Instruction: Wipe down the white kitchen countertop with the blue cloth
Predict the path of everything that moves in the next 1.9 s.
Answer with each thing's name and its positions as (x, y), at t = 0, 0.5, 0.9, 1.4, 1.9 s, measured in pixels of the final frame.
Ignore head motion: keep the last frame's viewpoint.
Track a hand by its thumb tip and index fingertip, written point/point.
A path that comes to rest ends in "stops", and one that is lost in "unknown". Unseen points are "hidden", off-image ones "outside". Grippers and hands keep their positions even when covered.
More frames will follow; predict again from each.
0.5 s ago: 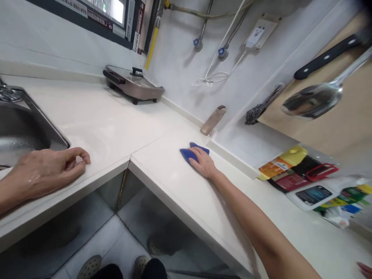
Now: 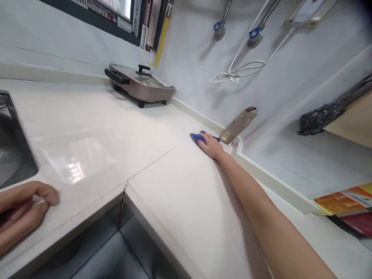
blue cloth: (202, 139) (188, 129) (105, 119) (151, 154) outside
right hand: (198, 141)/(198, 135) (180, 126)/(185, 124) (80, 123)/(91, 116) (145, 164)/(145, 151) outside

